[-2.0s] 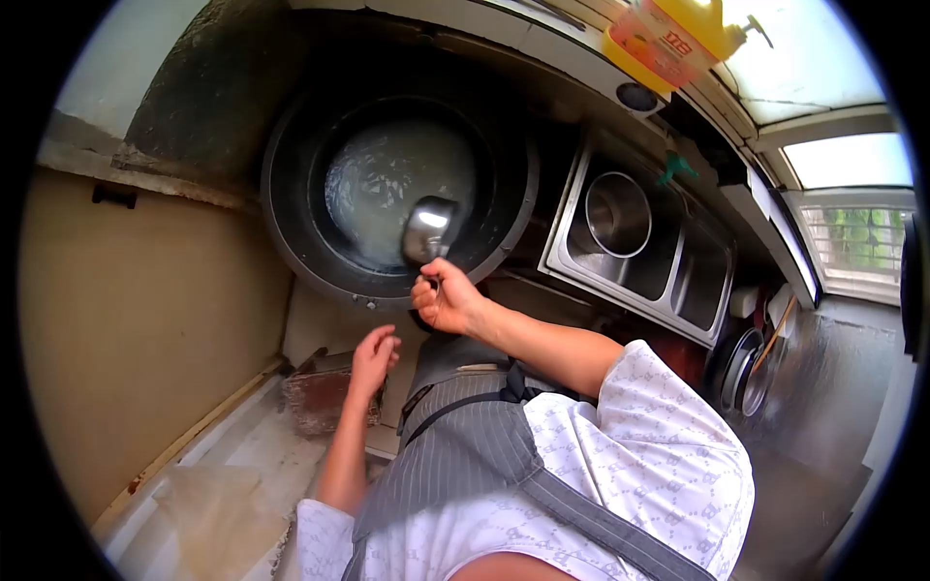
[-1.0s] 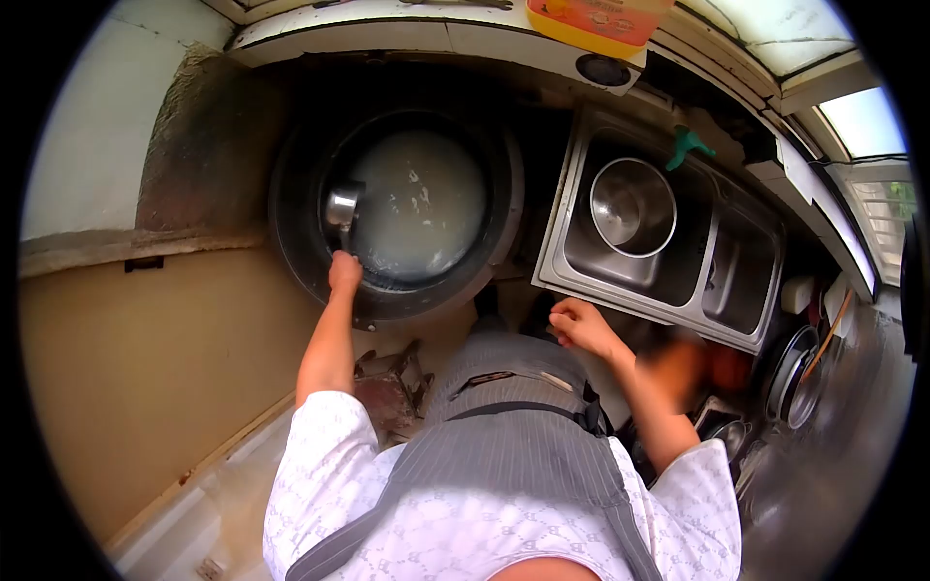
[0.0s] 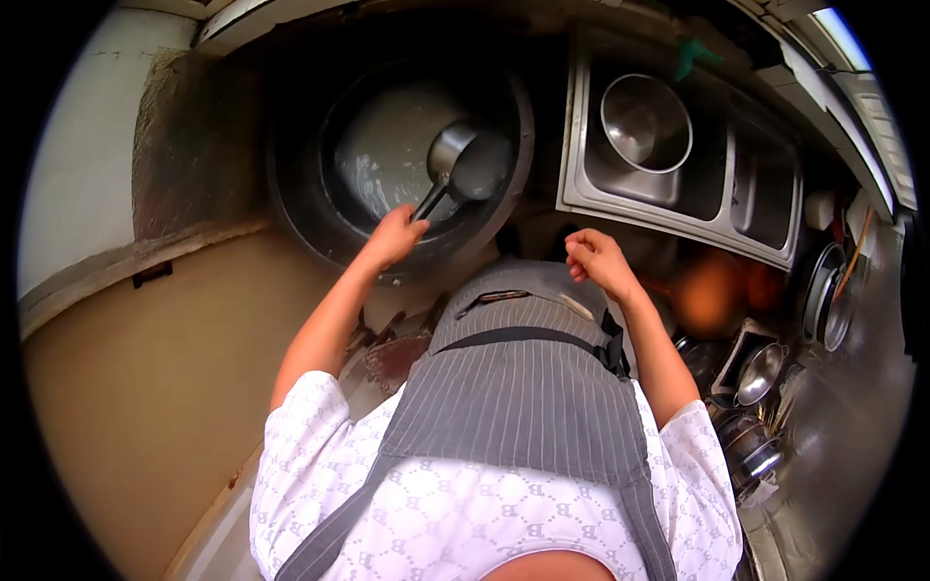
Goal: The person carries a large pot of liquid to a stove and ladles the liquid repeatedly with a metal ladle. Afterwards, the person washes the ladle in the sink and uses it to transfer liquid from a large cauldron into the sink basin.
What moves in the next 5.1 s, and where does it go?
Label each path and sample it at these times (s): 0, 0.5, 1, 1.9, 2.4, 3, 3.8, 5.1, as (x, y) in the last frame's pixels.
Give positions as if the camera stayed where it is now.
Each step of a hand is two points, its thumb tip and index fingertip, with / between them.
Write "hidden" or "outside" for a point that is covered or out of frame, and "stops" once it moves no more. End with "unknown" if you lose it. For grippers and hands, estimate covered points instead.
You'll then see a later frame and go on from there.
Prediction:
steel ladle with long handle: (455, 157) (331, 155) (401, 131) (626, 103) (668, 112) (574, 54) (416, 148) (672, 108)
left hand: (425, 224)/(416, 229) (322, 217)/(309, 216) (423, 185)/(421, 194) (578, 185)/(583, 186) (633, 189)/(624, 182) (559, 172)/(547, 152) (426, 189)/(429, 192) (628, 193)/(626, 167)
right hand: (570, 245)/(567, 247) (561, 249)/(559, 250) (601, 273)/(598, 273) (700, 269)/(682, 282) (714, 308)/(708, 303) (688, 275)/(680, 288) (632, 277)/(628, 289) (702, 319)/(697, 326)

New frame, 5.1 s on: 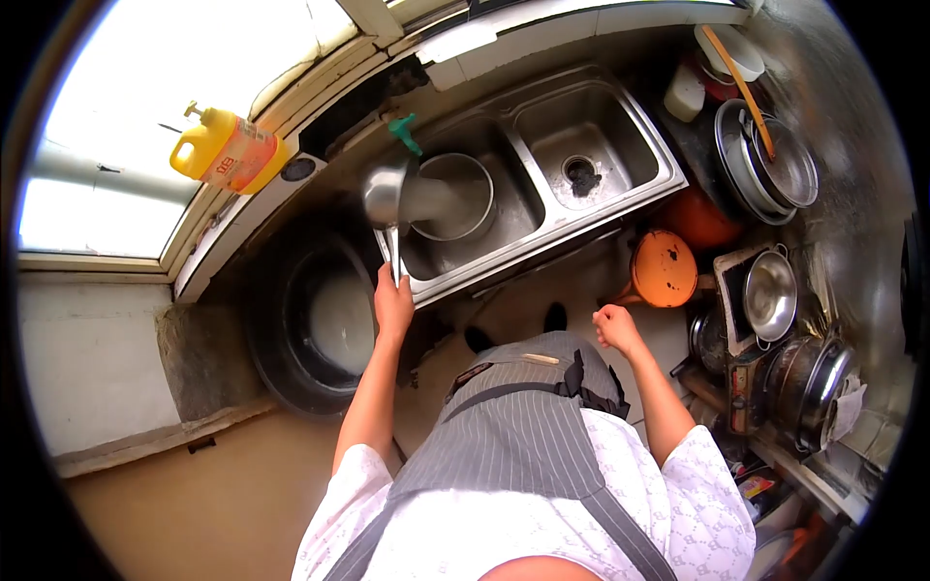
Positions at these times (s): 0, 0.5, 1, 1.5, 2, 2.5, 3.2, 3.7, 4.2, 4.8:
steel ladle with long handle: (389, 196) (295, 256) (301, 343) (322, 312) (310, 246) (375, 200) (293, 301) (313, 329) (303, 301) (361, 204)
left hand: (402, 278)/(390, 263) (339, 316)/(330, 308) (328, 365)/(324, 367) (340, 348)/(344, 344) (328, 314)/(334, 305) (398, 277)/(387, 267) (328, 336)/(323, 336) (344, 347)/(341, 351) (329, 347)/(332, 340) (386, 276)/(386, 272)
right hand: (595, 314)/(596, 324) (533, 312)/(538, 322) (501, 337)/(505, 345) (504, 324)/(509, 333) (566, 307)/(570, 317) (608, 318)/(609, 327) (539, 316)/(544, 325) (512, 323)/(519, 331) (533, 309)/(538, 317) (599, 310)/(601, 319)

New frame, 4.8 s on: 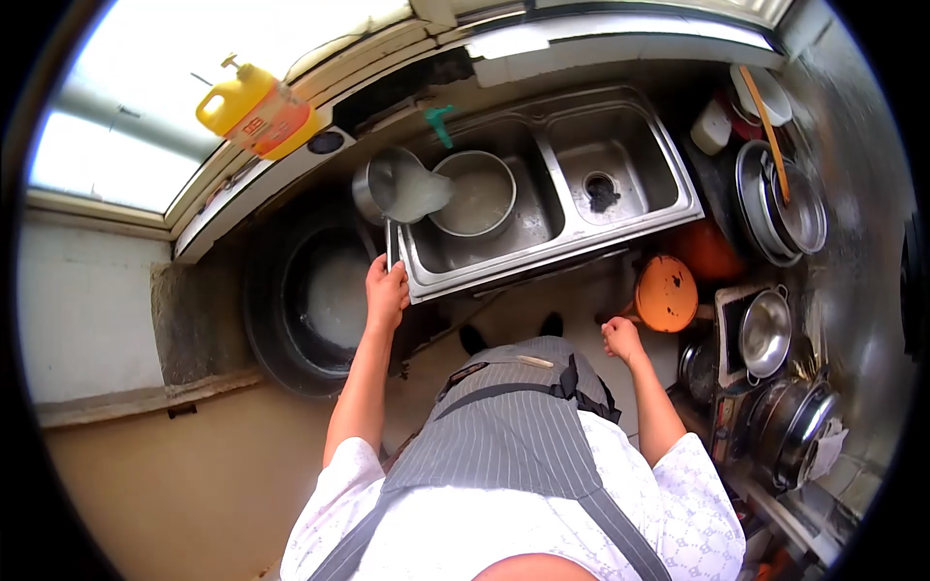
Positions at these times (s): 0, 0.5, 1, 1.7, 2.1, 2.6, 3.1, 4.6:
steel ladle with long handle: (388, 187) (394, 181) (291, 330) (321, 278) (332, 210) (413, 176) (305, 222) (350, 206)
left hand: (403, 263)/(404, 259) (396, 276)/(381, 257) (314, 348)/(309, 350) (338, 323)/(342, 319) (348, 281)/(353, 274) (420, 265)/(405, 246) (342, 292)/(333, 283) (365, 279)/(366, 275)
right hand: (605, 325)/(604, 334) (585, 326)/(586, 335) (538, 330)/(542, 339) (535, 315)/(539, 325) (577, 316)/(580, 327) (608, 332)/(607, 339) (552, 317)/(554, 326) (579, 318)/(581, 328)

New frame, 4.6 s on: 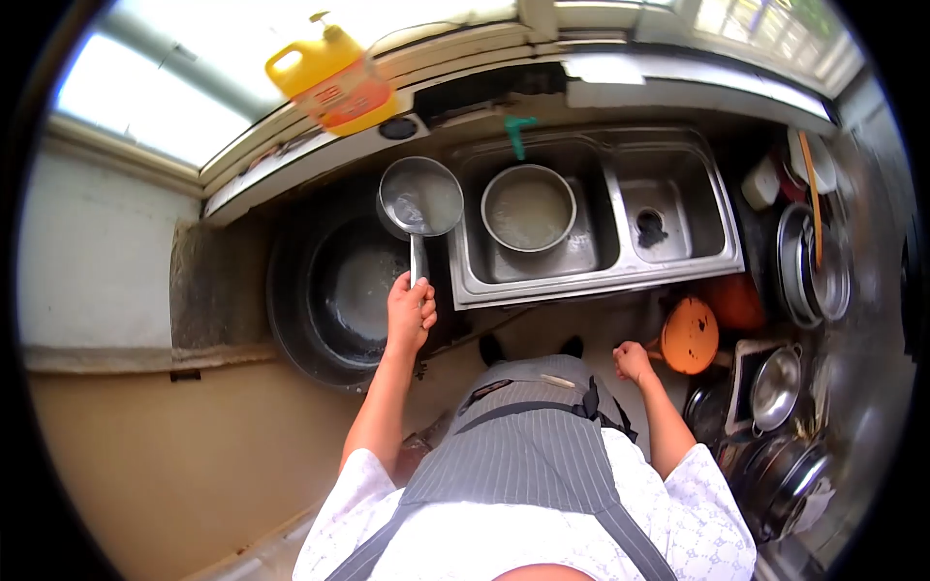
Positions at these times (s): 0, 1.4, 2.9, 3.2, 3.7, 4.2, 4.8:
steel ladle with long handle: (420, 200) (329, 299) (509, 191) (425, 186) (324, 302) (363, 281) (438, 190)
left hand: (424, 280)/(424, 275) (354, 329)/(346, 328) (487, 284)/(476, 261) (439, 285)/(425, 266) (346, 335)/(338, 333) (374, 318)/(375, 317) (443, 268)/(440, 262)
right hand: (616, 349)/(616, 359) (574, 360)/(576, 368) (632, 366)/(631, 374) (613, 350)/(613, 361) (591, 347)/(593, 357) (588, 348)/(590, 356) (633, 363)/(633, 371)

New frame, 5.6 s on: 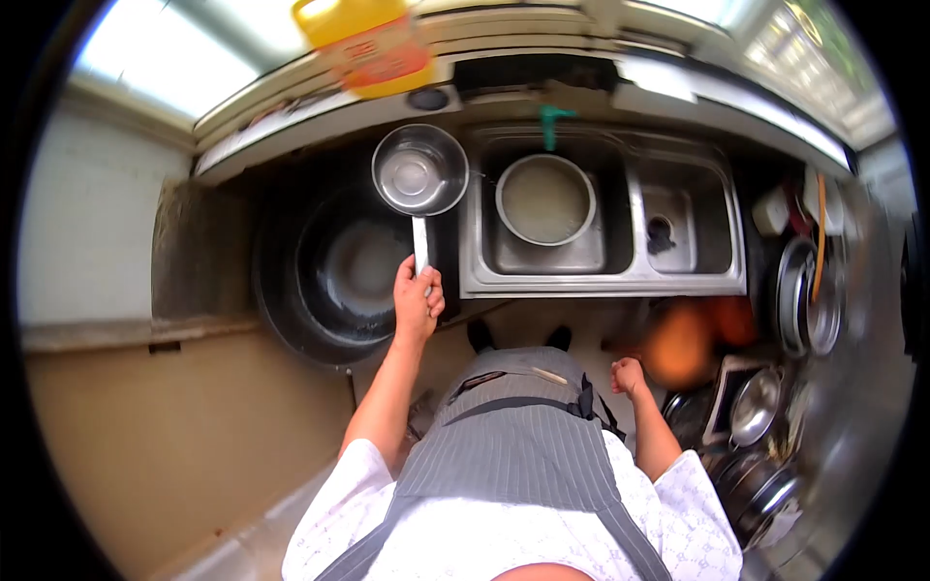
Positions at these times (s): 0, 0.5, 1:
steel ladle with long handle: (420, 173) (319, 273) (356, 250)
left hand: (430, 270)/(424, 256) (342, 307)/(333, 303) (365, 299)/(364, 297)
right hand: (613, 364)/(612, 371) (578, 362)/(582, 372) (587, 355)/(588, 364)

